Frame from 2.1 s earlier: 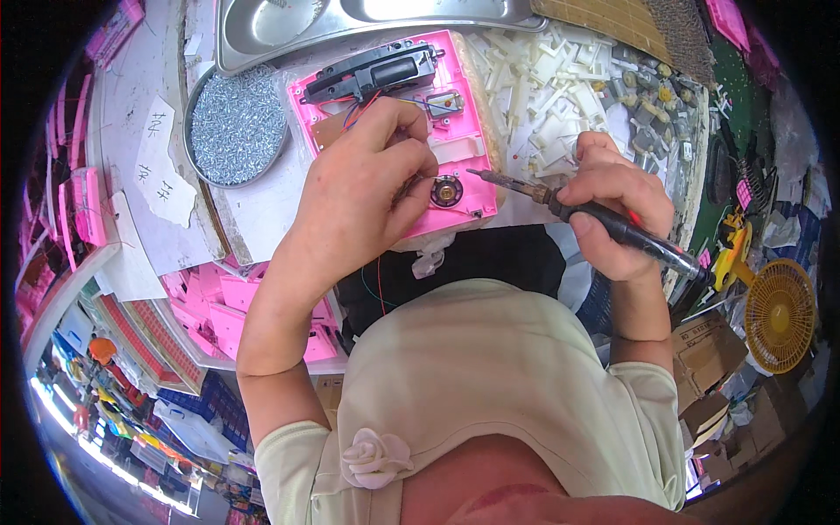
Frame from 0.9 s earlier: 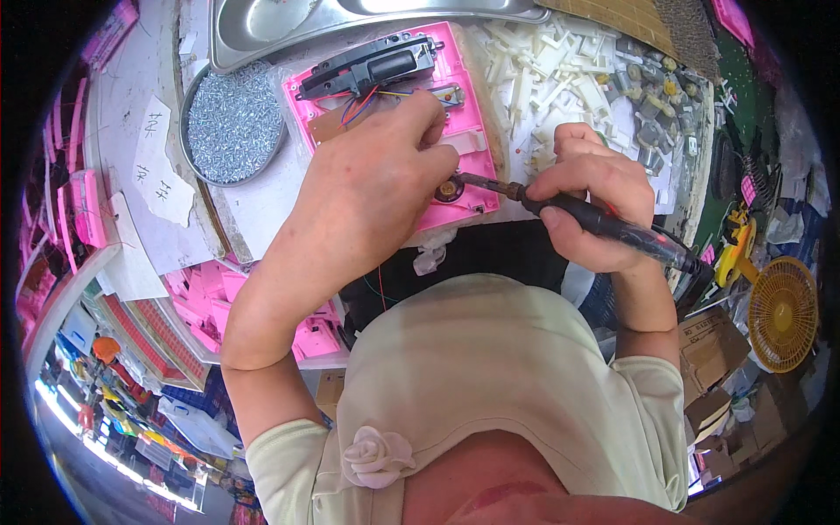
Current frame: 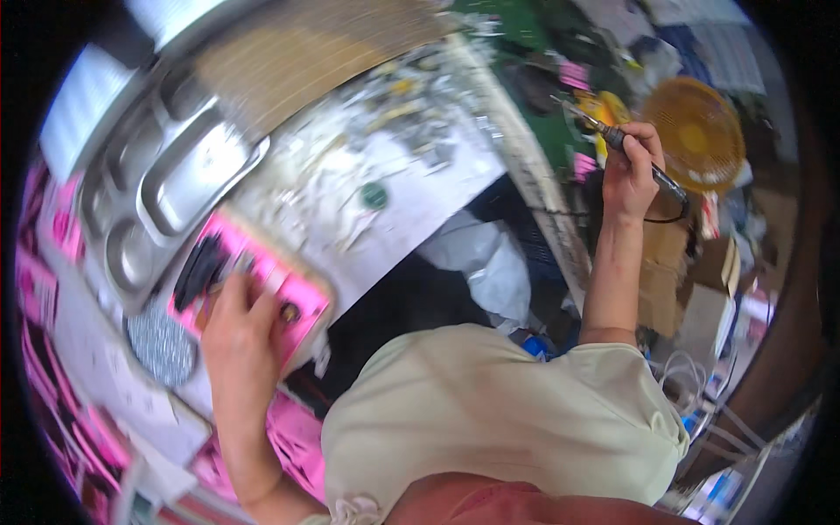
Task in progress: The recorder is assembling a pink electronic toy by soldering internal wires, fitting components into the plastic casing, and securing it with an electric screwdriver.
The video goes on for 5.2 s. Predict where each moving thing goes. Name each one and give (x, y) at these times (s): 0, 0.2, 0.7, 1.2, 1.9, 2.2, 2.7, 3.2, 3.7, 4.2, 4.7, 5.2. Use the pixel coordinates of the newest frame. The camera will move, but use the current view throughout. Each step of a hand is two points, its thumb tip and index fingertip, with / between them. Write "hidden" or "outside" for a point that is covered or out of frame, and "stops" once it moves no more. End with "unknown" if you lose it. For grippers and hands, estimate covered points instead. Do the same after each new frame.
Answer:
black soldering iron: (630, 148) (680, 176) (589, 84) stops
left hand: (273, 315)/(271, 305) (274, 309)/(273, 301) (240, 337)/(229, 324) (284, 325)/(274, 308) (277, 292)/(255, 270) (280, 292)/(257, 269) (286, 289)/(258, 265) (285, 290)/(257, 264) (285, 290)/(256, 263) (290, 280)/(262, 248) (255, 286)/(234, 274) (239, 264)/(223, 268)
right hand: (625, 145)/(621, 132) (672, 151)/(670, 144) (526, 158)/(524, 142) (308, 313)/(306, 301) (262, 249)/(274, 235) (264, 245)/(281, 235) (270, 238)/(275, 226) (271, 230)/(284, 216) (273, 226)/(270, 209) (289, 242)/(272, 232) (278, 231)/(273, 216) (273, 262)/(258, 249)

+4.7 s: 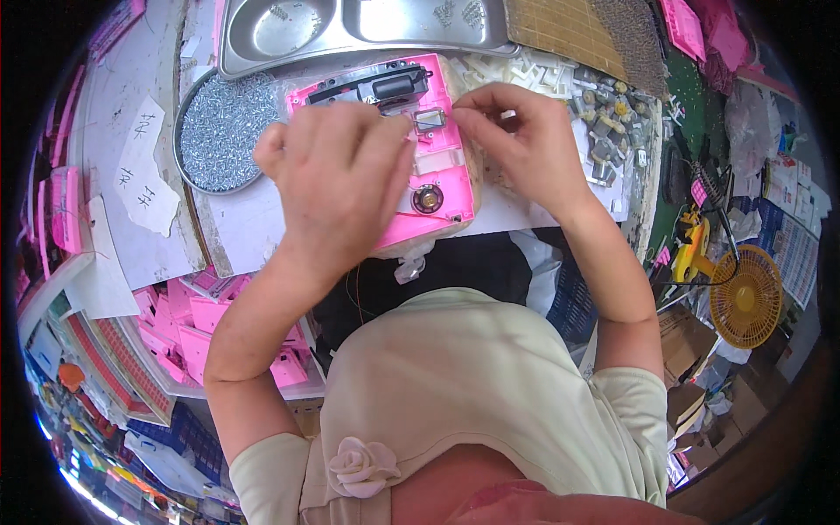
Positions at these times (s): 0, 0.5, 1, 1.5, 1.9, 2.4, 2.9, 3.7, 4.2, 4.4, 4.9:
pink plastic back cover: hidden hidden (721, 33) (679, 24) (735, 82) (641, 70) (632, 93) (579, 99) (401, 151) (398, 155) (381, 156)
left hand: (407, 152)/(406, 123) (406, 120)/(396, 110) (413, 153)/(421, 114) (426, 201)/(428, 142) (441, 183)/(441, 127) (425, 205)/(420, 150) (448, 210)/(429, 129) (408, 181)/(368, 69) (349, 179)/(291, 107) (355, 189)/(308, 115) (342, 210)/(302, 158)
right hand: (461, 123)/(462, 107) (440, 145)/(442, 122) (499, 107)/(501, 76) (698, 43)/(703, 44) (775, 155)/(773, 143) (739, 139)/(730, 107) (727, 150)/(719, 117) (686, 105)/(662, 77) (470, 182)/(486, 101) (460, 196)/(465, 129) (448, 203)/(434, 137)

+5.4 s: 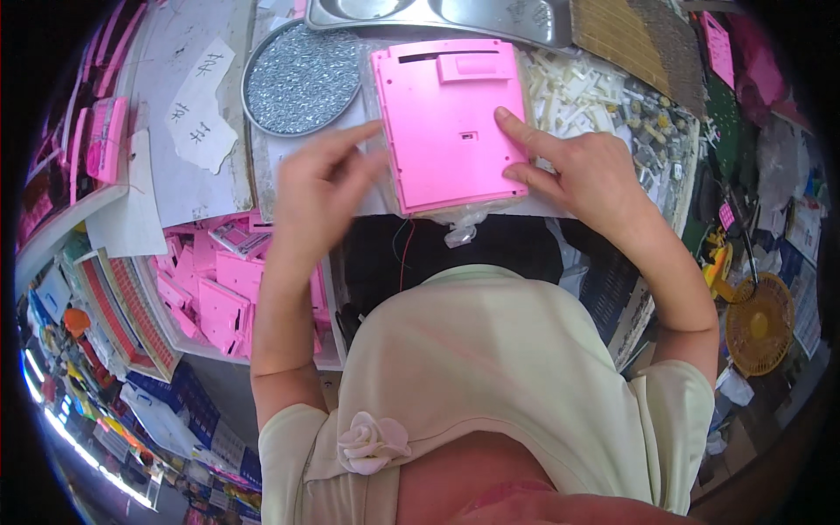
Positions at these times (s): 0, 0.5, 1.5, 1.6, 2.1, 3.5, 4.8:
pink plastic back cover: (453, 126) (456, 112) (455, 127) (455, 127) (455, 127) (455, 127) (440, 112)
left hand: (375, 147)/(363, 115) (451, 158)/(466, 121) (329, 115)/(321, 94) (303, 104)/(295, 89) (324, 93)/(311, 109) (291, 89)/(284, 91) (479, 181)/(473, 165)
right hand: (510, 173)/(495, 113) (516, 178)/(502, 117) (391, 38)/(389, 32) (359, 46)/(354, 41) (322, 62)/(326, 55) (342, 60)/(341, 56) (429, 51)/(430, 40)

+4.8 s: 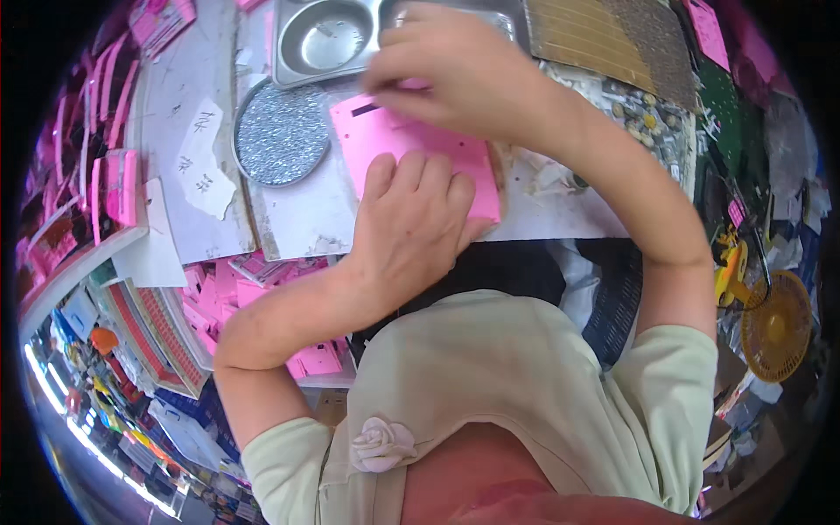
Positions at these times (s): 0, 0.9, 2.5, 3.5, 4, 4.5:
pink plastic back cover: (413, 148) (418, 165) (430, 151) (426, 162) stops
gray electric screwdriver: hidden hidden outside (665, 209) (656, 247) (623, 200)
left hand: (454, 213)/(445, 199) (274, 123)/(262, 138) (450, 214)/(431, 203) (437, 210)/(413, 191) (429, 207)/(419, 196) (384, 186)/(374, 172)
right hand: (380, 99)/(381, 87) (295, 73)/(293, 52) unknown

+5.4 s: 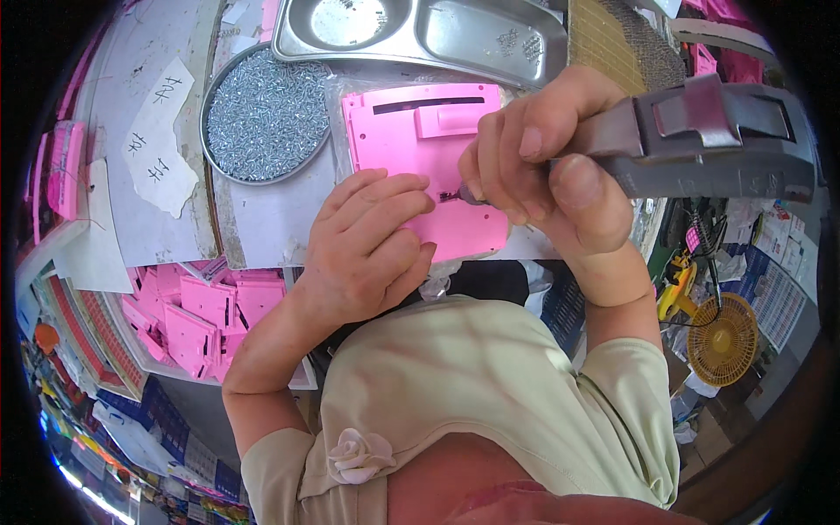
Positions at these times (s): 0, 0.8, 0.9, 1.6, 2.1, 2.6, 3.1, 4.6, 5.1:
gray electric screwdriver: (637, 147) (601, 107) (555, 62) (627, 89) (456, 41) (639, 172) (654, 201) hidden hidden
left hand: (419, 242)/(396, 249) (425, 235)/(407, 237) (426, 237)/(409, 236) (420, 226)/(403, 233) (423, 226)/(406, 227) (423, 220)/(403, 228) (417, 217)/(404, 229) (349, 234)/(332, 196) (384, 257)/(367, 216)
right hand: (573, 174)/(525, 132) (461, 165)/(455, 132) (425, 153)/(430, 126) (516, 181)/(479, 130) (370, 178)/(389, 147) (546, 242)/(512, 186) (568, 263)/(545, 206) (721, 120)/(783, 108) (403, 236)/(337, 154)

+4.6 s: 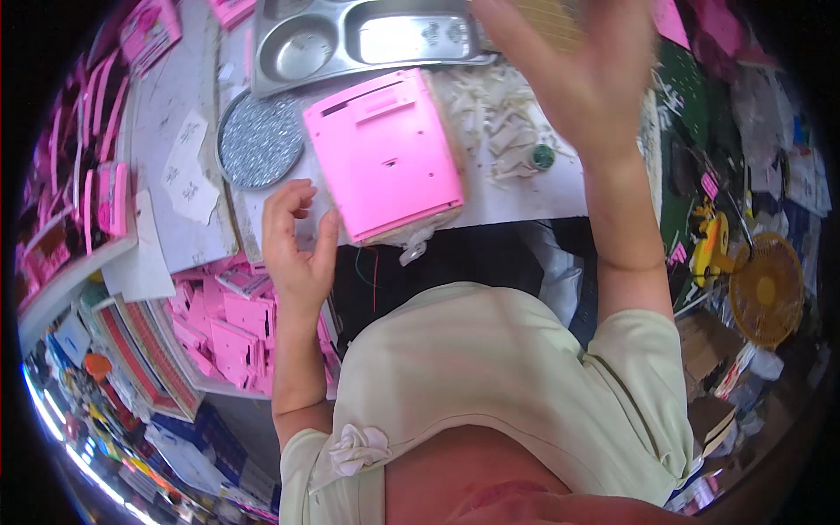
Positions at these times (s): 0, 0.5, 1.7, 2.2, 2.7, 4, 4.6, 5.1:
pink plastic back cover: (383, 155) (393, 154) (390, 151) (391, 149) (332, 160) (215, 148) stops
left hand: (333, 217)/(312, 186) (375, 240)/(349, 203) (375, 240)/(351, 207) (372, 241)/(348, 209) (263, 258)/(274, 195) (216, 174)/(186, 169) (403, 229)/(385, 178) (405, 227)/(386, 177)
right hand: outside (381, 214)/(310, 154) (376, 224)/(339, 180) (378, 226)/(351, 183) (341, 272)/(292, 243) (462, 162)/(446, 140) (454, 166)/(438, 144) (451, 170)/(437, 155)

